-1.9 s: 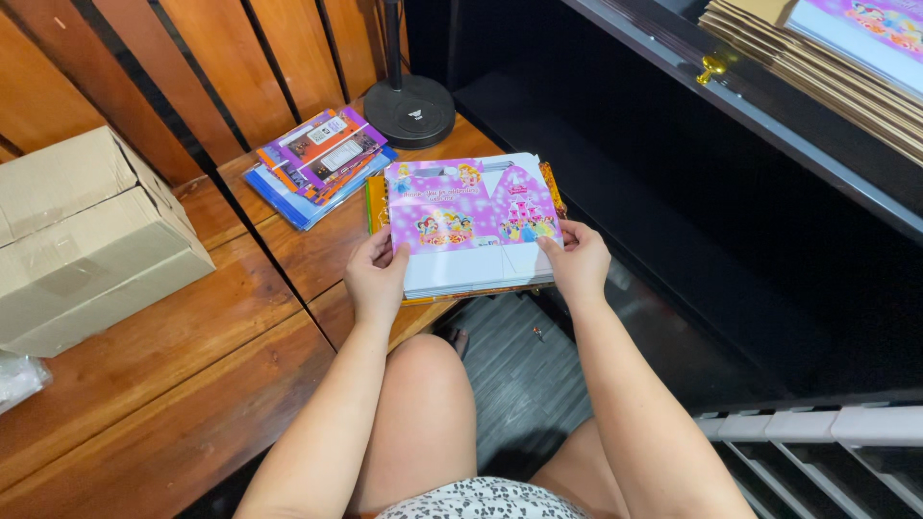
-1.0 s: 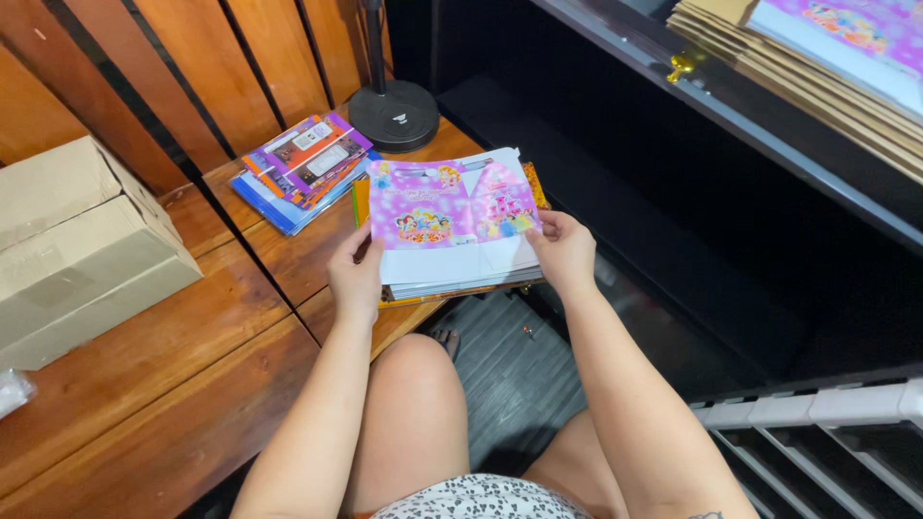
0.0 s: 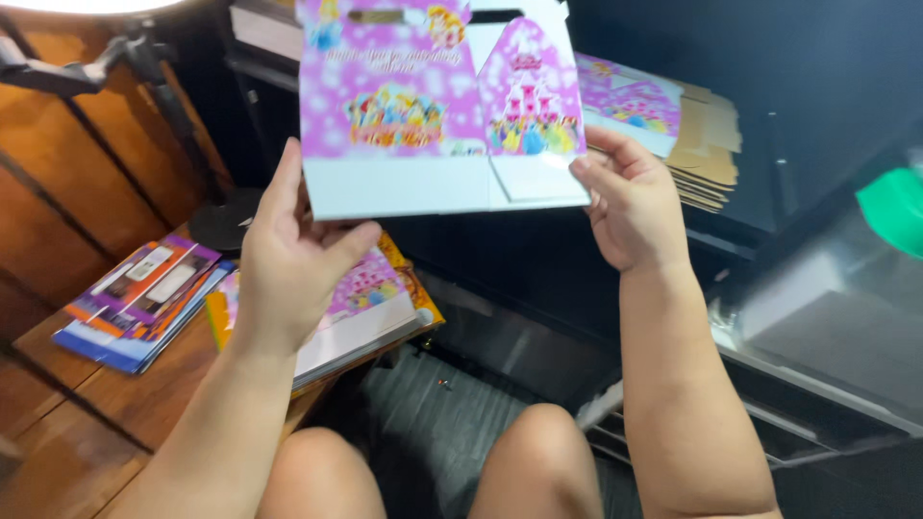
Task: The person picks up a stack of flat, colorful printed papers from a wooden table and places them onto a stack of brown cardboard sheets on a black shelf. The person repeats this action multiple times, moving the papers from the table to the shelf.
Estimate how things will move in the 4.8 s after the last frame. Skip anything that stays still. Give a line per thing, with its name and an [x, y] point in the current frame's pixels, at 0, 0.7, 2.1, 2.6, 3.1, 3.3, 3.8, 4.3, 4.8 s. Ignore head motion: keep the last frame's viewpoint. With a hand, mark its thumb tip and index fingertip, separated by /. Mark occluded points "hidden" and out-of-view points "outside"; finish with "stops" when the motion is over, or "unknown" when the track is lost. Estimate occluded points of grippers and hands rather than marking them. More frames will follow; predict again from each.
pink princess-print flat paper box: [440, 104] [595, 46] [581, 91] [581, 92] [583, 98] stops
pink princess-print flat paper box: [346, 300] [346, 300] [346, 300] [346, 300] [346, 300] [346, 300] [346, 300] [252, 328] [240, 335]
left hand: [371, 229]/[303, 150] [524, 63]/[487, 23] [513, 106]/[488, 88] [513, 107]/[490, 89] [433, 167]/[425, 155] [348, 265]/[348, 256] [271, 345]/[245, 330] [269, 353]/[228, 333] [267, 351]/[228, 329]
right hand: [574, 165]/[577, 134] [680, 100]/[692, 85] [641, 158]/[668, 129] [641, 161]/[669, 137] [641, 130]/[658, 108] [549, 186]/[553, 170] [407, 294]/[414, 274] [388, 310]/[405, 284] [387, 309]/[404, 283]

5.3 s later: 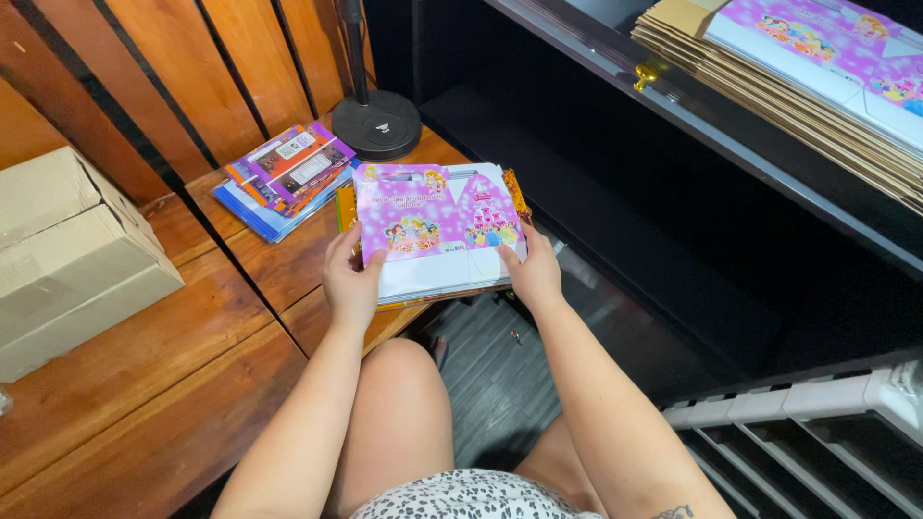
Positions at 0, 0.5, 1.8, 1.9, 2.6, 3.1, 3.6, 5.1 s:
pink princess-print flat paper box: [436, 228] [436, 228] [445, 228] [444, 221] [538, 117] outside outside [851, 45]
left hand: [381, 255]/[356, 223] [357, 246]/[344, 222] [368, 246]/[360, 227] [367, 245]/[356, 224] [440, 196]/[380, 128] [746, 53]/outside [795, 18]/outside [777, 52]/[745, 11]
right hand: [499, 247]/[522, 226] [499, 246]/[522, 229] [522, 237]/[523, 221] [521, 239]/[522, 221] [653, 172]/[658, 142] outside outside outside

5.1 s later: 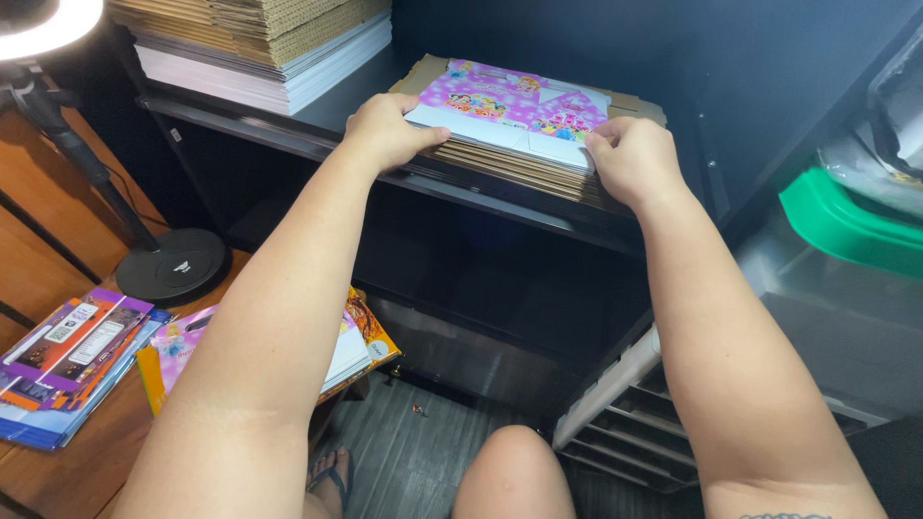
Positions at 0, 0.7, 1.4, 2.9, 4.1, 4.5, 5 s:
pink princess-print flat paper box: [195, 339] [195, 339] [195, 339] [258, 357] stops
left hand: [450, 133]/[425, 106] [445, 131]/[417, 105] [338, 212]/[316, 162] [198, 406]/[163, 392] [181, 407]/[166, 391] [180, 405]/[168, 393] [167, 401]/[161, 387]
right hand: [590, 135]/[594, 141] [557, 165]/[594, 171] [513, 186]/[522, 168] [330, 346]/[354, 311] [328, 350]/[352, 314] [331, 348]/[349, 315] [350, 327]/[352, 311]

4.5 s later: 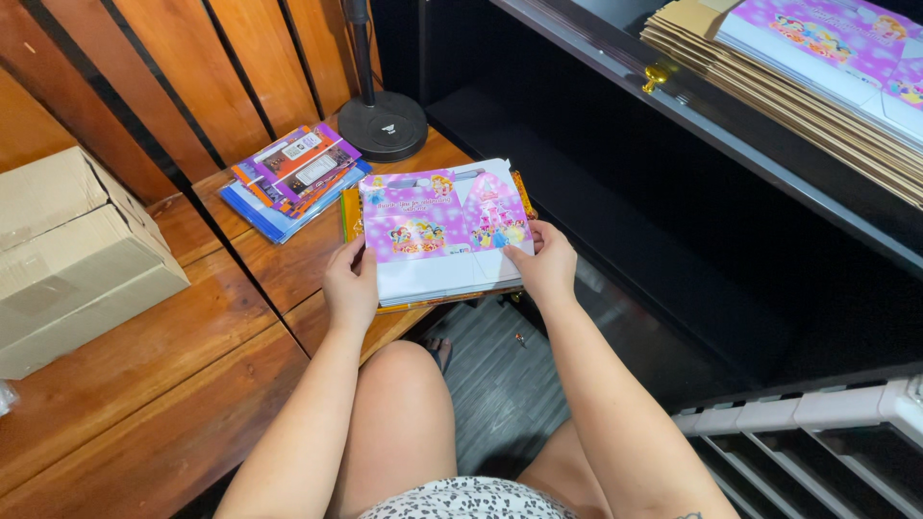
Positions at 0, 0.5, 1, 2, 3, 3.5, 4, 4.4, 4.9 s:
pink princess-print flat paper box: [444, 232] [444, 230] [444, 198] outside [891, 49] [890, 53] [886, 53] stops
left hand: [369, 249]/[361, 235] [364, 241]/[360, 228] [370, 225]/[356, 185] [787, 49]/outside [780, 51]/outside [781, 60]/[764, 18] [775, 58]/[758, 27] [772, 60]/[746, 21] [774, 9]/outside
right hand: [501, 251]/[526, 227] [522, 239]/[528, 225] [538, 215]/[540, 199] outside outside outside outside outside outside

